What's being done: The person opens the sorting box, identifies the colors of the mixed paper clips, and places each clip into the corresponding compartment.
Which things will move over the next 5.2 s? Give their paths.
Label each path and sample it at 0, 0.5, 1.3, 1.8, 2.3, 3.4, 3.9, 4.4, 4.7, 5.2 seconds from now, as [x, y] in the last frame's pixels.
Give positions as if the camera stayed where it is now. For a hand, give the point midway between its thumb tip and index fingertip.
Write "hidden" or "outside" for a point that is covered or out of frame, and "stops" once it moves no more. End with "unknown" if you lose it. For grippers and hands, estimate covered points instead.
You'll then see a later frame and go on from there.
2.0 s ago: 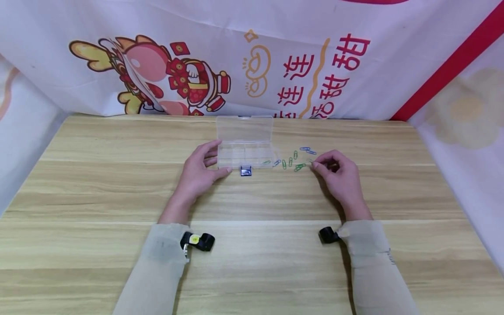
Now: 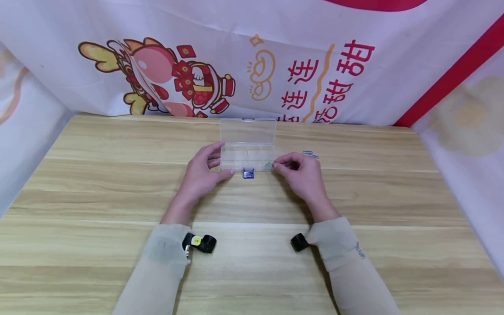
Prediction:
right hand: [271, 163] [271, 166] [270, 166] [298, 157] [308, 155] [303, 168] [304, 168] [307, 164] stops

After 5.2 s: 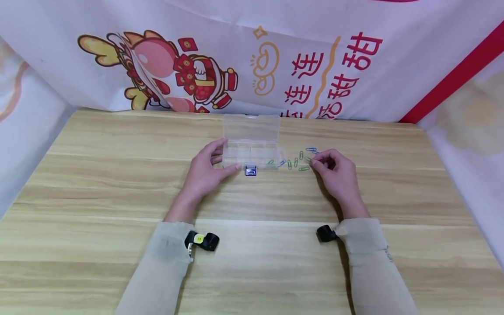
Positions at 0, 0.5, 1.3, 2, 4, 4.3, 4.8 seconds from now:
green paper clip: [307, 159] [307, 159] [300, 156] [274, 158] hidden hidden hidden
right hand: [310, 159] [310, 159] [301, 155] [278, 157] [303, 166] stops

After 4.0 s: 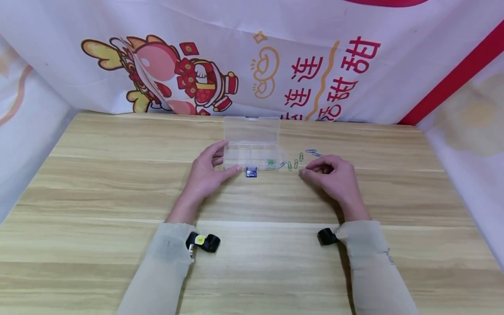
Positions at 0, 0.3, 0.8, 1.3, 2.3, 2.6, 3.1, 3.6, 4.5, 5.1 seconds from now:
green paper clip: hidden [303, 170] [303, 170] [303, 170] [302, 169] [303, 169] [303, 167] [294, 155] [271, 161] hidden
right hand: [302, 168] [303, 171] [305, 169] [305, 170] [305, 170] [305, 170] [304, 167] [294, 156] [276, 158] [289, 156]

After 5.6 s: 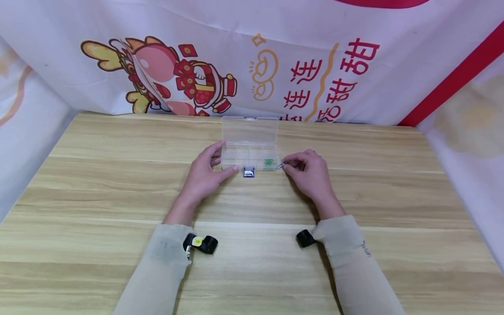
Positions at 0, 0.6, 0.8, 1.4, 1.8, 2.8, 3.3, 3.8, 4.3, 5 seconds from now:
blue paper clip: [280, 165] [283, 165] [284, 164] [290, 162] [289, 157] [273, 149] [270, 156] stops
right hand: [280, 163] [284, 165] [286, 165] [291, 163] [291, 158] [275, 148] [275, 151] [276, 153] [298, 159] [299, 165]

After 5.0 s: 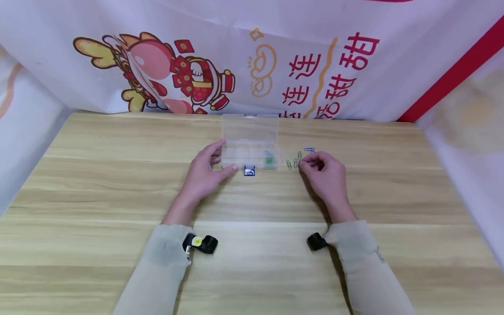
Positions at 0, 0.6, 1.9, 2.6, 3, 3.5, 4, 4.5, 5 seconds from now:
green paper clip: [289, 164] [290, 164] [288, 163] [281, 157] [270, 157] hidden hidden hidden hidden
right hand: [298, 162] [290, 165] [291, 164] [283, 156] [273, 156] [297, 155] [293, 164] stops

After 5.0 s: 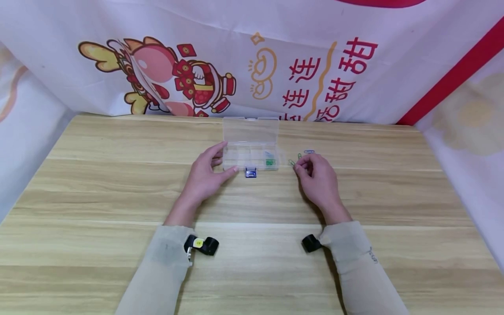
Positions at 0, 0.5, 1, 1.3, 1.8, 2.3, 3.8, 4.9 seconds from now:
green paper clip: [291, 163] [291, 162] [284, 162] [277, 161] [272, 163] hidden hidden hidden
green paper clip: [299, 157] [299, 157] hidden hidden hidden hidden [298, 158] [278, 159]
right hand: [293, 164] [292, 163] [285, 161] [278, 162] [276, 163] [286, 161] [300, 160] [281, 160]

